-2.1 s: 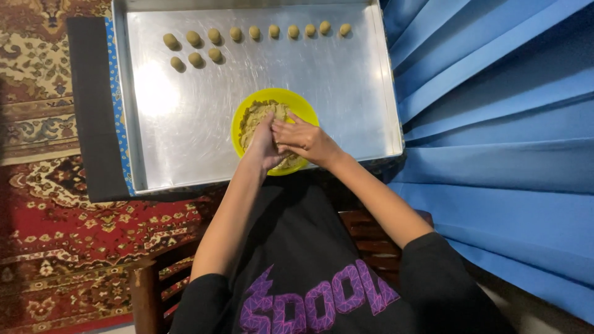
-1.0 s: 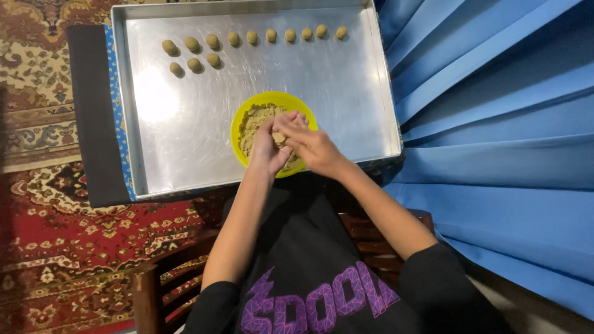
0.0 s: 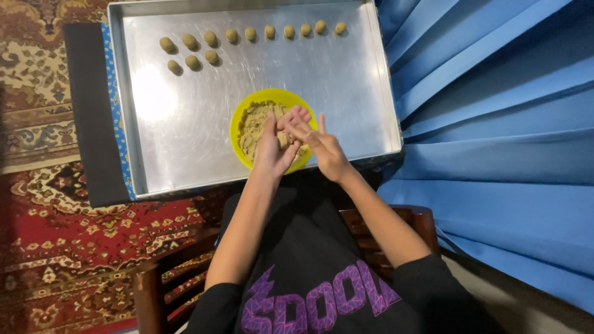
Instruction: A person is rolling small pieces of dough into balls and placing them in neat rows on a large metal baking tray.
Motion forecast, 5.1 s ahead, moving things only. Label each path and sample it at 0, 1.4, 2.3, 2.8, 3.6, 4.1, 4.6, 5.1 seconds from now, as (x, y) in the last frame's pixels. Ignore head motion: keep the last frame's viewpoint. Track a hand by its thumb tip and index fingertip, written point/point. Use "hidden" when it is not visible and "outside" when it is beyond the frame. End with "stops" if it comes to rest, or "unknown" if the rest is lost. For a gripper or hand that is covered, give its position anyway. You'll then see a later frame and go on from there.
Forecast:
small tan dough ball: (283, 138) hidden (291, 137) (287, 136) (286, 136) (298, 142) (303, 147) (284, 142)
left hand: (270, 114)/(298, 107) (285, 107)/(320, 109) (272, 113)/(301, 101) (267, 116)/(299, 103) (266, 117)/(295, 98) (278, 113)/(310, 96) (290, 112)/(329, 105) (264, 112)/(288, 93)
right hand: (297, 138)/(280, 124) (286, 149)/(283, 142) (289, 142)/(288, 122) (287, 145)/(286, 122) (292, 162)/(287, 130) (295, 152)/(301, 127) (300, 160)/(303, 129) (302, 151)/(303, 128)

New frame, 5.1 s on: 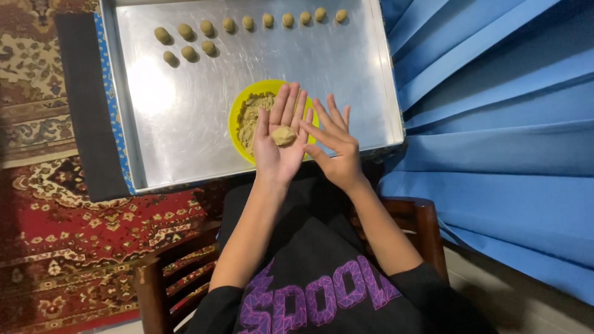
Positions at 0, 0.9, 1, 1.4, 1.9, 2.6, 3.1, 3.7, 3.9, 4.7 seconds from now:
left hand: (262, 106)/(286, 85) (273, 110)/(299, 95) (270, 109)/(298, 94) (279, 113)/(312, 102) (267, 112)/(302, 95) (261, 120)/(297, 101) (261, 111)/(288, 95) (259, 109)/(297, 94) (261, 113)/(296, 95) (257, 113)/(295, 101)
right hand: (301, 145)/(302, 121) (288, 157)/(283, 137) (299, 152)/(287, 132) (285, 155)/(282, 142) (293, 157)/(296, 127) (282, 160)/(278, 134) (270, 139)/(267, 120) (284, 141)/(277, 119) (276, 139)/(273, 123) (284, 152)/(285, 119)

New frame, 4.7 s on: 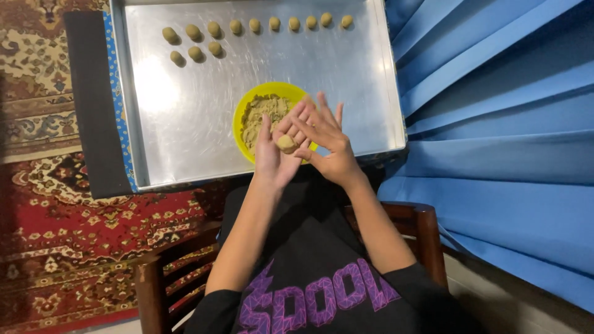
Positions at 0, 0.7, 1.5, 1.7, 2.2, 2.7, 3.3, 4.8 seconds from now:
left hand: (263, 114)/(301, 104) (287, 114)/(305, 98) (261, 156)/(262, 121) (269, 100)/(300, 112) (287, 143)/(304, 115) (263, 88)/(297, 89) (246, 130)/(240, 108) (259, 118)/(253, 84)
right hand: (290, 153)/(291, 121) (284, 144)/(265, 94) (265, 181)/(240, 127) (268, 149)/(257, 95) (282, 146)/(272, 94) (257, 155)/(247, 111) (254, 124)/(236, 88) (287, 130)/(267, 69)

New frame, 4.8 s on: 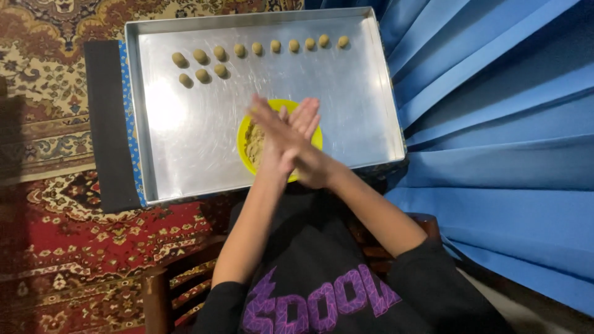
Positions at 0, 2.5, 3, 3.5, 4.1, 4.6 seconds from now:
left hand: (264, 135)/(258, 104) (292, 105)/(272, 96) (262, 108)/(303, 100) (273, 103)/(314, 110) (294, 116)/(327, 114) (271, 108)/(303, 96)
right hand: (290, 144)/(271, 90) (278, 150)/(254, 105) (264, 168)/(246, 126) (272, 155)/(265, 113) (305, 135)/(270, 85) (284, 145)/(286, 125)

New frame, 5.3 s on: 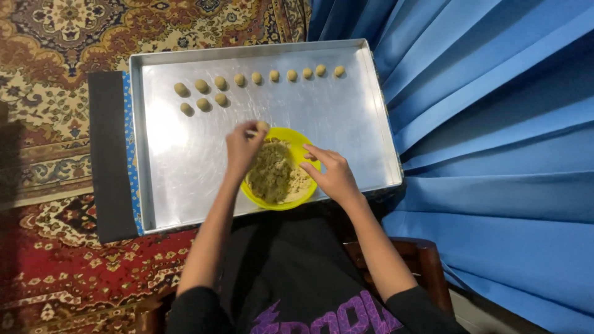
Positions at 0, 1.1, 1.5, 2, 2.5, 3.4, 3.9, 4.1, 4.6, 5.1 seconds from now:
small tan dough ball: (263, 127) (246, 103) (240, 95) stops
small tan dough lump: hidden hidden hidden hidden (296, 180) (281, 168) hidden hidden hidden (286, 173)
left hand: (269, 129)/(263, 125) (245, 94)/(240, 91) (275, 141)/(270, 130) (265, 143)/(264, 135) (256, 145)/(261, 138) (276, 143)/(285, 146) (281, 141)/(288, 163) (274, 140)/(283, 164) (285, 142)/(296, 148) (266, 145)/(285, 166)
right hand: (301, 165)/(302, 146) (301, 172)/(299, 161) (286, 196)/(285, 150) (288, 196)/(295, 183) (301, 181)/(300, 181) (277, 156)/(272, 156) (296, 145)/(292, 146) (304, 141)/(297, 144) (317, 140)/(304, 141) (315, 143)/(302, 145)

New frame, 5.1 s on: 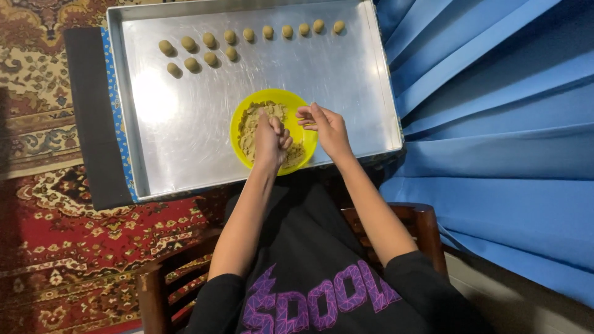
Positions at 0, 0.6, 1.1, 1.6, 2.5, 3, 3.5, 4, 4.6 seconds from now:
left hand: (260, 107)/(280, 130) (284, 115)/(295, 109) (278, 114)/(299, 111) (273, 112)/(294, 102) (284, 112)/(314, 112) (268, 105)/(293, 85) (284, 104)/(311, 103) (274, 109)/(304, 105) (273, 114)/(302, 107)
right hand: (312, 104)/(298, 108) (303, 112)/(296, 103) (281, 153)/(274, 125) (283, 142)/(280, 121) (280, 149)/(277, 132) (284, 140)/(287, 111) (287, 146)/(283, 116) (287, 138)/(279, 124) (281, 144)/(277, 131)

